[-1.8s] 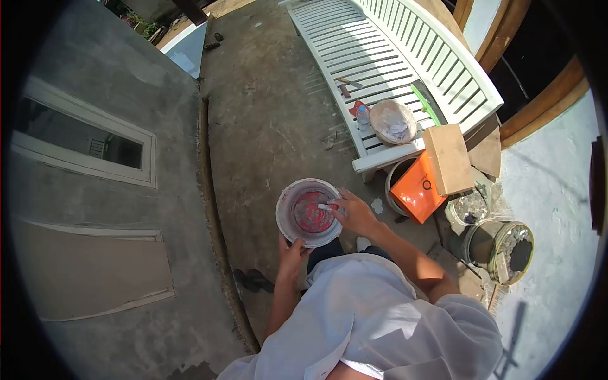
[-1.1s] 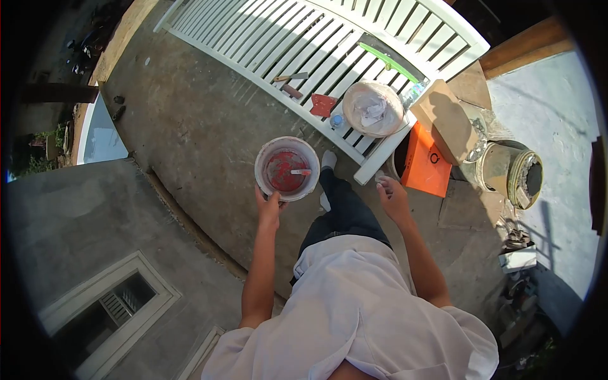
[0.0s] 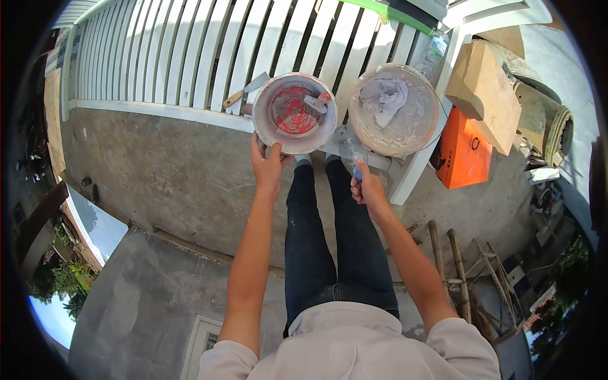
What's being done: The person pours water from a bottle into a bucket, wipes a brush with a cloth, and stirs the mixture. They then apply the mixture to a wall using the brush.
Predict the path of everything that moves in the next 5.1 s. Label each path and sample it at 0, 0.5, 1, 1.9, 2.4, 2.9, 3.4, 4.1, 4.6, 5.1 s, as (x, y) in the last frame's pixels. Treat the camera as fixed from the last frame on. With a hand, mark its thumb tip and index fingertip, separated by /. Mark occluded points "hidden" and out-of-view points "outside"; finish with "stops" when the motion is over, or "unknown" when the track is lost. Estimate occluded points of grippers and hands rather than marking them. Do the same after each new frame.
clear plastic water bottle: (351, 151) (351, 176) (309, 203) (297, 198) (290, 194) (289, 191) (287, 188) (285, 188) (281, 187) (275, 188)
blue bottle cap: (358, 174) (360, 205) (327, 206) (314, 191) (344, 178) (342, 182) (342, 184) (343, 185) hidden hidden
left hand: (279, 141)/(259, 130) (297, 192)/(284, 175) (313, 211)/(310, 190) (303, 212)/(300, 192) (301, 203)/(293, 190) (303, 197)/(294, 187) (301, 192)/(290, 186) (299, 192)/(288, 186) (296, 192)/(285, 185) (290, 190)/(280, 186)
right hand: (359, 161)/(355, 184) (350, 202)/(367, 218) (317, 207)/(340, 216) (316, 198)/(312, 185) (342, 185)/(340, 172) (340, 188)/(339, 177) stops

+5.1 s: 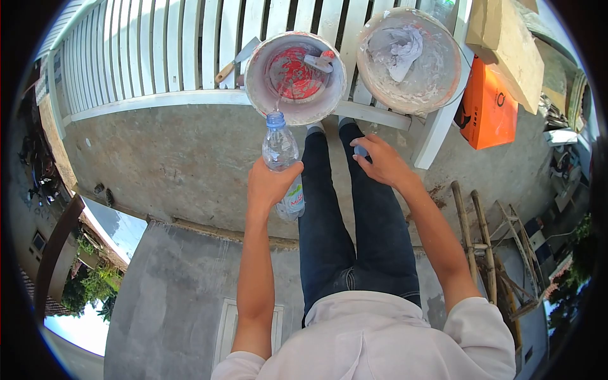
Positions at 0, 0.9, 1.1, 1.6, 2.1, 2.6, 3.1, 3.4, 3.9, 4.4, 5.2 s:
clear plastic water bottle: (282, 163) (304, 175) (313, 174) (302, 175) (291, 172) (281, 164) (277, 152) (285, 154) (295, 166) (288, 171) (287, 160)
blue bottle cap: hidden (361, 148) (362, 148) (359, 149) (358, 148) (358, 148) (360, 147) (361, 147) (360, 147) (359, 141) (356, 128)
left hand: (298, 165)/(286, 161) (319, 181)/(304, 170) (326, 181)/(311, 171) (317, 180)/(304, 168) (305, 175)/(292, 169) (296, 167)/(283, 161) (294, 152)/(281, 148) (302, 156)/(288, 151) (311, 171)/(296, 165) (303, 176)/(291, 169) (305, 167)/(289, 152)

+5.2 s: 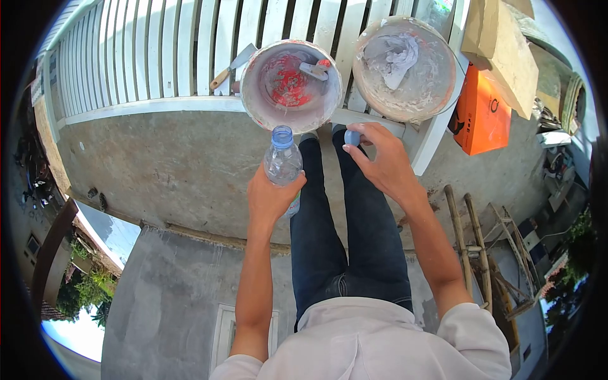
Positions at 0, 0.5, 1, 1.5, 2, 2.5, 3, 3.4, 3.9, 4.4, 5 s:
clear plastic water bottle: (283, 168) (322, 172) (337, 163) (359, 154) (384, 137) (382, 130) stops
blue bottle cap: (352, 138) (347, 170) (366, 165) (392, 172) (409, 156) (392, 150) stops
white cloth with clear plastic bag: (398, 59) (398, 59) (398, 59) (398, 59) (398, 59) (398, 59) (399, 58) (412, 58) (481, 98) (443, 117) (317, 142)
left hand: (302, 176)/(285, 161) (328, 183)/(320, 157) (344, 173)/(337, 146) (360, 164)/(365, 142) (378, 144)/(383, 113) (386, 160)/(370, 121) (369, 164)/(357, 137) (336, 174)/(332, 162) (341, 158)/(342, 149) (317, 160)/(307, 135) (311, 173)/(293, 144)
right hand: (352, 148)/(350, 128) (356, 180)/(345, 164) (365, 175)/(370, 158) (386, 179)/(403, 178) (404, 145)/(406, 167) (383, 149)/(401, 162) (410, 54)/(417, 61) (419, 61)/(419, 65) (497, 98)/(493, 93) (469, 94)/(455, 87) (322, 121)/(311, 126)

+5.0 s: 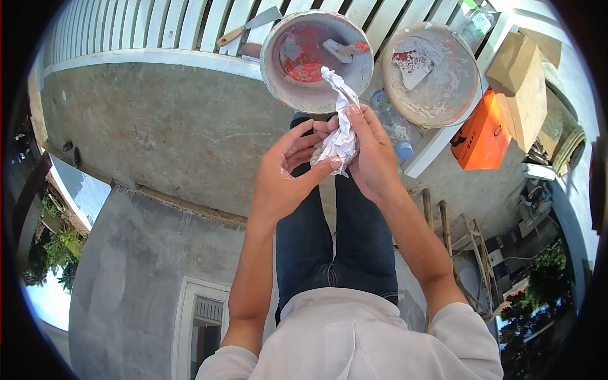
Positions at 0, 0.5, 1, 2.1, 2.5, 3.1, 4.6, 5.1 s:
white cloth with clear plastic bag: (340, 128) (329, 114) (330, 113) (324, 114) (324, 116) (319, 117) (314, 126) (315, 122)
left hand: (334, 162)/(314, 125) (324, 135)/(312, 115) (323, 133)/(316, 114) (322, 122)/(319, 108) (322, 125)/(318, 111) (320, 113)/(320, 104) (313, 98)/(307, 96) (311, 94)/(300, 87)
right hand: (355, 107)/(339, 110) (328, 121)/(325, 106) (329, 115)/(323, 107) (327, 117)/(324, 109) (329, 115)/(323, 111) (326, 112)/(322, 109) (324, 122)/(320, 115) (323, 115)/(322, 105)

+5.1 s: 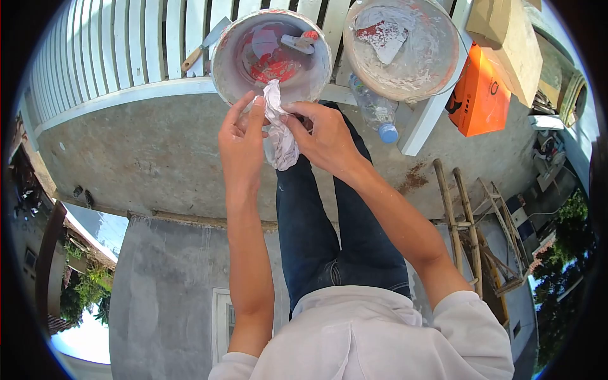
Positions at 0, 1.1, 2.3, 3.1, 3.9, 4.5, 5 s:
white cloth with clear plastic bag: (279, 128) (282, 119) (290, 120) (286, 115) (283, 120) (284, 109) (284, 114)
left hand: (265, 103)/(257, 96) (284, 146)/(270, 122) (274, 137)/(272, 124) (285, 124)/(277, 110) (277, 122)/(275, 111) (279, 114)/(277, 107) (276, 113)/(280, 107)
right hand: (285, 119)/(284, 109) (290, 128)/(288, 113) (296, 120)/(293, 113) (294, 126)/(288, 116) (287, 119)/(286, 114) (288, 111)/(284, 106) (284, 102)/(281, 104)

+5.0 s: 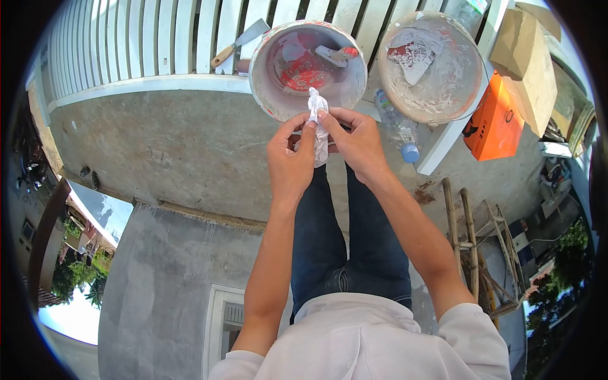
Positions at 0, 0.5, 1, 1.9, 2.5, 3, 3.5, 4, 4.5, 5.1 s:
white cloth with clear plastic bag: (318, 125) (313, 123) (312, 125) (313, 126) (317, 126) (319, 126) (302, 128) stops
left hand: (312, 124)/(314, 117) (308, 112)/(308, 112) (304, 111)/(306, 109) (305, 105)/(306, 103) (309, 107)/(311, 105) (311, 110)/(311, 106) (294, 108)/(297, 105) (295, 106)/(297, 103) (298, 106)/(300, 102) (292, 107)/(295, 102)
right hand: (320, 114)/(315, 115) (316, 119)/(312, 113) (317, 110)/(308, 114) (315, 111)/(311, 111) (323, 107)/(313, 111) (325, 108)/(319, 107) (340, 106)/(332, 99) (352, 59)/(356, 46) (342, 63)/(337, 49) (355, 58)/(360, 52)

